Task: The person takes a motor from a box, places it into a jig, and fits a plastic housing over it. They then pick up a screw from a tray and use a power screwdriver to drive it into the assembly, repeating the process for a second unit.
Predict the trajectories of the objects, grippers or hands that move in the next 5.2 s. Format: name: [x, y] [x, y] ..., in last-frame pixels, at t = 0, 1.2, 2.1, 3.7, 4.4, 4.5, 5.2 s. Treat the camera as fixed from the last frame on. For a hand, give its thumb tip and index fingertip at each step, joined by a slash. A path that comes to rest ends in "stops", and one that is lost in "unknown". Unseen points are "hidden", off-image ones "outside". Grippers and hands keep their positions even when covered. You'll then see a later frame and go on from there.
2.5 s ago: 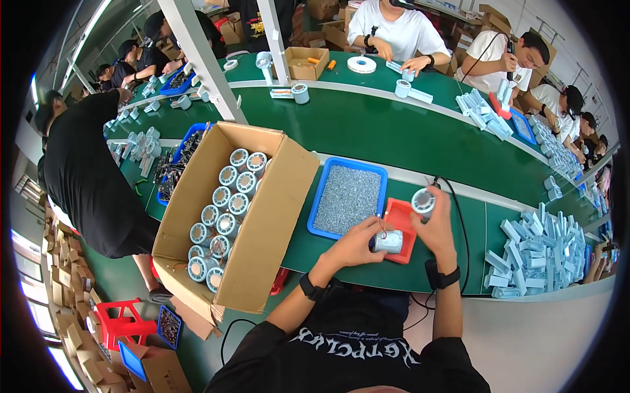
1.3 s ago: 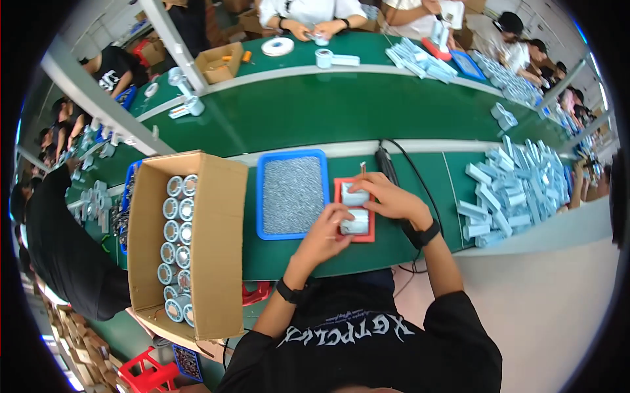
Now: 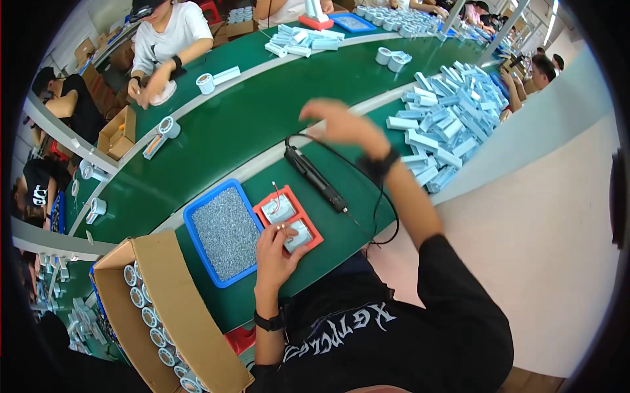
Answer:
long light blue plastic housing: [402, 124] [344, 120] [335, 164] [295, 170] [287, 189] [287, 191] [282, 205]
left hand: [300, 244]/[294, 234] [301, 252]/[290, 229] [281, 213]/[275, 199] [279, 204]/[282, 206] [283, 210]/[284, 203] [283, 209]/[284, 202] [288, 223]/[270, 201]
right hand: [311, 133]/[305, 120] [350, 130]/[336, 115] [335, 151]/[310, 142] [296, 183]/[285, 148] [294, 199]/[280, 165] [293, 203]/[278, 170] [287, 215]/[274, 195]

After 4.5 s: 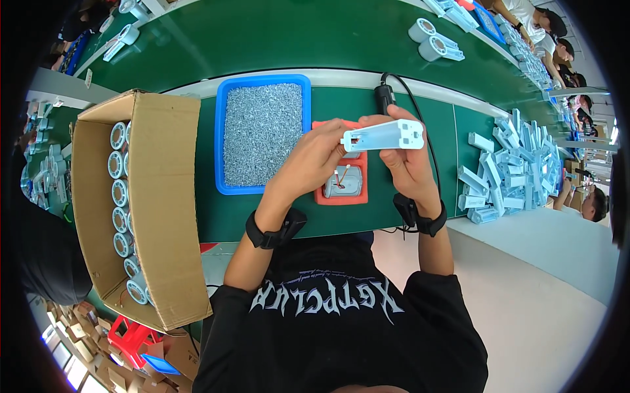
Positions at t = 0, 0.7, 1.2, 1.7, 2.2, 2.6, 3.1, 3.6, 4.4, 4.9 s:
long light blue plastic housing: [382, 136] [353, 142] [338, 139] [337, 142] [345, 134] [329, 146] [358, 138] stops
long light blue plastic housing: [480, 142] [480, 142] [480, 142] [480, 142] [480, 142] [480, 142] [480, 142] [466, 111] [385, 176] [396, 165]
left hand: [350, 146]/[354, 139] [339, 161]/[336, 127] [341, 159]/[336, 130] [339, 161]/[335, 132] [339, 159]/[335, 129] [341, 160]/[336, 128] [328, 153]/[326, 126] [340, 187]/[352, 173] [350, 179]/[354, 170] [348, 181]/[348, 175]
right hand: [379, 153]/[385, 107] [347, 153]/[347, 124] [351, 156]/[347, 131] [349, 156]/[348, 134] [354, 154]/[352, 132] [349, 155]/[346, 134] [417, 128]/[421, 102] [461, 116]/[470, 110] [389, 188]/[409, 135] [403, 179]/[424, 124]

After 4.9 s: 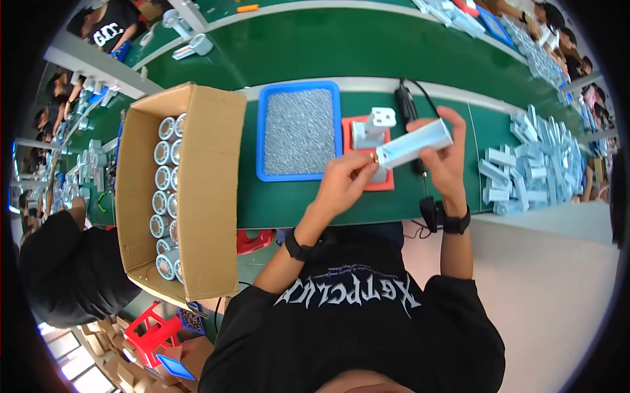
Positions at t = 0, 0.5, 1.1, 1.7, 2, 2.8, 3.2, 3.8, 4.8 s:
long light blue plastic housing: [413, 144] [406, 156] [403, 161] [383, 174] [384, 171] [395, 173] [402, 171] [400, 177] [407, 181]
black power screwdriver: [408, 113] [408, 113] [408, 113] [408, 113] [408, 113] [408, 113] [408, 113] [447, 130] [544, 166]
left hand: [375, 169]/[375, 164] [374, 173]/[373, 169] [372, 175]/[376, 165] [364, 185]/[363, 155] [369, 185]/[366, 156] [368, 183]/[367, 154] [370, 183]/[367, 157] [314, 159]/[312, 154] [373, 173]/[376, 166]
right hand: [419, 153]/[434, 109] [405, 176]/[418, 126] [395, 182]/[404, 135] [369, 181]/[370, 154] [378, 180]/[379, 159] [382, 178]/[379, 158] [381, 176]/[382, 160] [439, 117]/[435, 100] unknown

